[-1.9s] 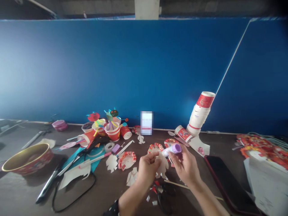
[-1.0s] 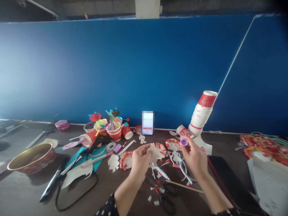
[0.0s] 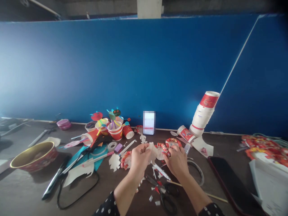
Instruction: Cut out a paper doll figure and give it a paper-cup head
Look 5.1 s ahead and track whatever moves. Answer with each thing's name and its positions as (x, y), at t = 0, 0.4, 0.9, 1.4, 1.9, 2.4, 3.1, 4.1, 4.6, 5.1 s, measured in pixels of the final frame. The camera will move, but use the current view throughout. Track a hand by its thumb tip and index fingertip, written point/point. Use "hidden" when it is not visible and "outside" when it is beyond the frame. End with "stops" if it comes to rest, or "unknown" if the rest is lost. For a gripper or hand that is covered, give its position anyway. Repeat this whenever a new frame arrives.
white paper doll body: (153, 152) (160, 160) (163, 164) (162, 164) (162, 164) (162, 164) (159, 161) (159, 167) (159, 167) (159, 170)
red-fringed paper-cup doll head: (161, 151) (165, 144) (163, 142) (162, 143) (161, 144) (161, 144) (158, 145) (158, 145) (160, 146) (160, 147)
left hand: (152, 148)/(151, 145) (159, 155)/(160, 152) (163, 158)/(164, 156) (162, 158)/(163, 154) (162, 157)/(163, 154) (164, 156)/(163, 155) (161, 152)/(159, 154) (161, 151)/(160, 155) (161, 152)/(160, 155) (163, 153)/(161, 154)
right hand: (166, 153)/(167, 153) (171, 146)/(171, 145) (169, 145)/(172, 143) (168, 145)/(170, 142) (167, 146)/(169, 141) (167, 146)/(170, 141) (164, 149)/(166, 144) (162, 151)/(164, 145) (162, 152)/(164, 146) (162, 153)/(163, 148)

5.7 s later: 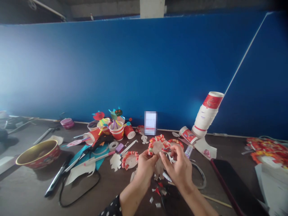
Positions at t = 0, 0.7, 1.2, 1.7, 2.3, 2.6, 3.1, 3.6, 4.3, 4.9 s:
white paper doll body: (159, 167) (160, 167) (162, 169) (161, 168) (162, 174) (163, 176) (164, 177) (165, 179) (161, 166) (162, 163)
red-fringed paper-cup doll head: (158, 146) (158, 146) (160, 147) (158, 146) (163, 151) (165, 153) (165, 153) (167, 155) (159, 146) (161, 143)
left hand: (161, 152)/(160, 152) (160, 152)/(159, 152) (161, 154)/(160, 152) (161, 153)/(160, 152) (166, 158)/(164, 156) (166, 160)/(166, 158) (167, 160)/(166, 160) (169, 165)/(167, 162) (163, 153)/(162, 152) (162, 154)/(160, 153)
right hand: (163, 153)/(169, 149) (170, 150)/(170, 148) (169, 150)/(170, 148) (165, 149)/(169, 145) (171, 145)/(172, 136) (170, 146)/(170, 140) (169, 147)/(170, 138) (168, 148)/(167, 142) (162, 156)/(160, 156) (164, 153)/(163, 156)

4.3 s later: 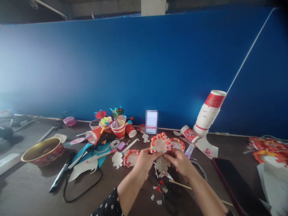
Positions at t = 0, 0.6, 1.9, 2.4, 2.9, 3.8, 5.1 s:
white paper doll body: (162, 164) (163, 161) hidden (143, 139) (138, 142) stops
red-fringed paper-cup doll head: (160, 145) (162, 142) hidden (142, 128) (141, 131) stops
white paper doll body: (136, 175) (136, 175) (136, 175) (136, 175) (136, 175) (138, 179) (163, 172)
right hand: (164, 154)/(162, 154) (165, 151)/(164, 154) (164, 152)/(163, 155) (165, 151)/(164, 154) (163, 153)/(163, 155) (165, 170)/(164, 169) (191, 164)/(187, 162)

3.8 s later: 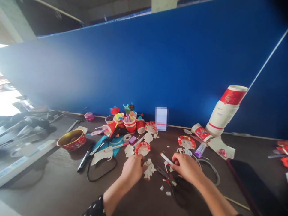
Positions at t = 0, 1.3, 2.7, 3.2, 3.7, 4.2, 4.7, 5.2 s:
white paper doll body: (149, 169) (172, 165) (178, 162) (175, 161) (175, 162) (177, 163) stops
thin white tape roll: (207, 172) (206, 173) (192, 149) (196, 157) stops
left hand: (146, 166)/(145, 163) (171, 162)/(170, 157) (180, 158)/(181, 161) (176, 156)/(178, 159) (179, 156)/(177, 154) (183, 155)/(180, 158) stops
right hand: (174, 165)/(174, 164) (203, 162)/(198, 160) (185, 153)/(185, 153) (183, 155)/(188, 160) (182, 154)/(187, 155) stops

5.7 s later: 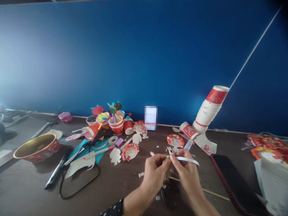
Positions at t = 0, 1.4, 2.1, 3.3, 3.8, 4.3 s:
white paper doll body: (167, 168) (166, 169) (165, 176) (162, 166) (167, 170) (170, 173)
thin white tape roll: (187, 160) (186, 161) (186, 169) (184, 158) (188, 166) (188, 166)
left hand: (173, 158)/(172, 160) (166, 157)/(168, 162) (165, 159)/(164, 162) (162, 153)/(163, 157) (165, 156)/(166, 156) (167, 160)/(167, 164)
right hand: (172, 155)/(176, 156) (170, 158)/(169, 161) (169, 163)/(166, 162) (185, 165)/(182, 165) (168, 160)/(164, 160) (168, 160)/(164, 163)

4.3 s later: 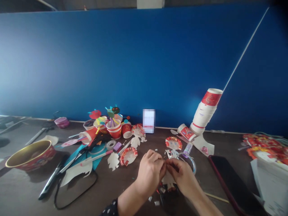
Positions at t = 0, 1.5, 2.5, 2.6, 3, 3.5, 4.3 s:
purple and white glue stick: (188, 150) (188, 150) (188, 151) (186, 151) (186, 150) (180, 155) (173, 158)
white paper doll body: (168, 176) (168, 167) (164, 170) stops
left hand: (165, 163)/(166, 168) (161, 156)/(160, 165) (165, 162)/(164, 158) (165, 162)/(163, 156) (164, 162)/(164, 161) (165, 160)/(165, 158) (164, 161)/(165, 158)
right hand: (166, 164)/(162, 166) (170, 158)/(169, 162) (193, 154)/(185, 149) (193, 153)/(186, 149) (190, 153)/(185, 148) (178, 155)/(179, 152) (171, 161)/(171, 154)

